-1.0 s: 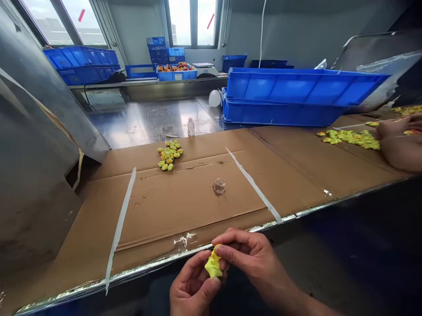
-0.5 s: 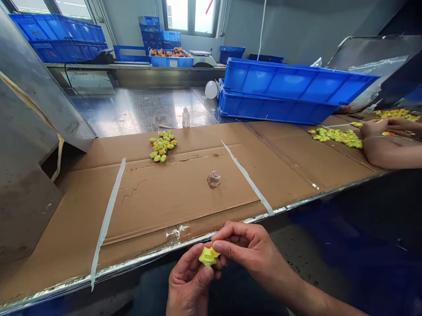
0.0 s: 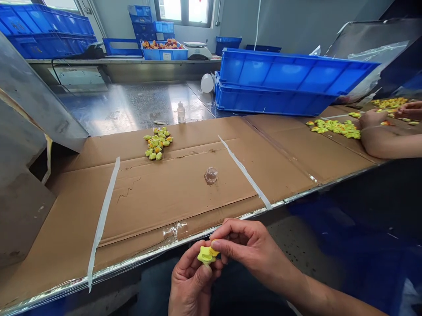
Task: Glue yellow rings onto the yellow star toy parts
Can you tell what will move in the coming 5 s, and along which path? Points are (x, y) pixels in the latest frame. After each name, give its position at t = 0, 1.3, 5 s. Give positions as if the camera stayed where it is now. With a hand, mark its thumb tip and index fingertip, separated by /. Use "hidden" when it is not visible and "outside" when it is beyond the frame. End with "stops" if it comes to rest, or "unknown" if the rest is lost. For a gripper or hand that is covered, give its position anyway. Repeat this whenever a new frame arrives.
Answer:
yellow plastic ring: (214, 251) (215, 246) (216, 168)
left hand: (214, 264)/(203, 242) (207, 258)/(198, 249) unknown
right hand: (211, 243)/(211, 247) (212, 239)/(212, 242) (215, 163)/(215, 166)

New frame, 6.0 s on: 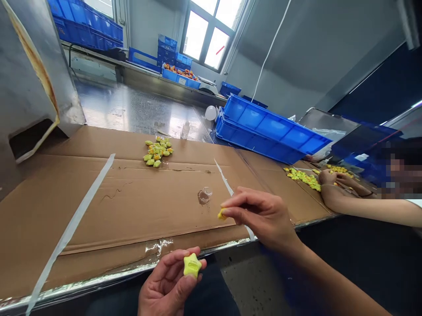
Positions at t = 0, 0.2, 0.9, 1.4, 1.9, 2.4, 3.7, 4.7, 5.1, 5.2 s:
yellow star toy part: (192, 265) (192, 271) (193, 275) (193, 278) (194, 287) (188, 288) (186, 296) (154, 311) outside outside
yellow plastic ring: (222, 214) (210, 250) (196, 263) (195, 270) (197, 278) (189, 275) (196, 281) (152, 292) (167, 297) (170, 301)
left hand: (198, 271)/(187, 253) (200, 277)/(186, 259) (202, 282)/(185, 268) (202, 283)/(187, 270) (205, 292)/(191, 281) (192, 292)/(187, 272) (200, 301)/(188, 292) (155, 313)/(153, 287) (163, 313)/(171, 292) (164, 314)/(173, 296)
right hand: (222, 208)/(223, 211) (210, 244)/(210, 246) (195, 260)/(193, 263) (195, 266)/(193, 267) (198, 272)/(196, 278) (207, 252)/(195, 244) (220, 303)/(205, 292) (199, 282)/(183, 285) (193, 285)/(180, 290) (194, 290)/(181, 296)

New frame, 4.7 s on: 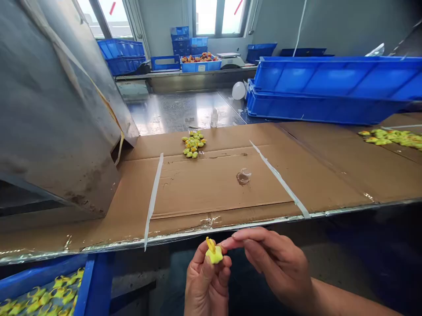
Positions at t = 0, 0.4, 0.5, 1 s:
yellow star toy part: (214, 255) (223, 263) (224, 265) (228, 268)
yellow plastic ring: (210, 244) (222, 251) (225, 253) (223, 257)
left hand: (215, 256)/(211, 242) (221, 260)/(225, 248) (222, 261)/(226, 250) (228, 268)/(224, 249)
right hand: (245, 239)/(233, 238) (241, 242)/(231, 244) (243, 246)/(232, 247) (248, 251)/(236, 246)

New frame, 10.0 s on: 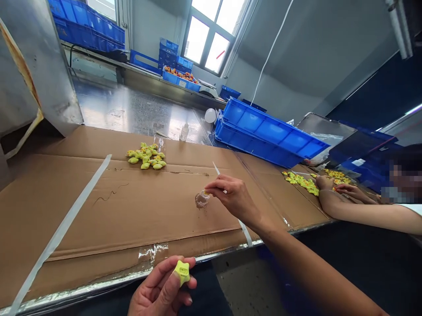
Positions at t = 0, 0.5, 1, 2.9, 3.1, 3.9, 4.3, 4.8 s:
yellow star toy part: hidden hidden (181, 272) hidden (188, 272) (188, 285) (188, 286) (189, 292)
yellow plastic ring: (206, 191) (206, 190) (206, 192) (223, 195) (226, 209) (191, 270) (189, 274) (192, 282)
right hand: (207, 188)/(205, 192) (206, 187)/(203, 191) (207, 188)/(204, 192) (225, 188)/(223, 192) (228, 205)/(226, 206) (193, 262)/(189, 266) (192, 264)/(188, 270) (194, 276)/(189, 282)

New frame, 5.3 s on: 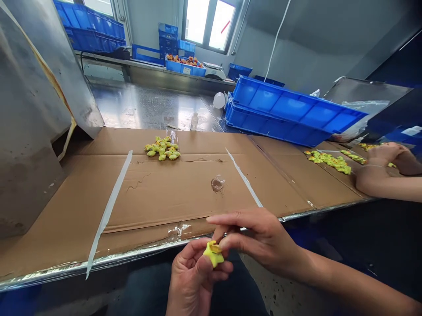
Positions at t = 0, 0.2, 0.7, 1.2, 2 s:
yellow star toy part: (213, 255) (212, 258) (212, 265) (207, 255) (209, 265)
left hand: (217, 254)/(214, 242) (212, 254)/(214, 246) (208, 258)/(217, 250) (218, 259)/(200, 244) (224, 273)/(207, 259)
right hand: (218, 240)/(206, 226) (222, 224)/(209, 217) (230, 245)/(220, 245) (238, 256)/(223, 254) (240, 277)/(221, 269)

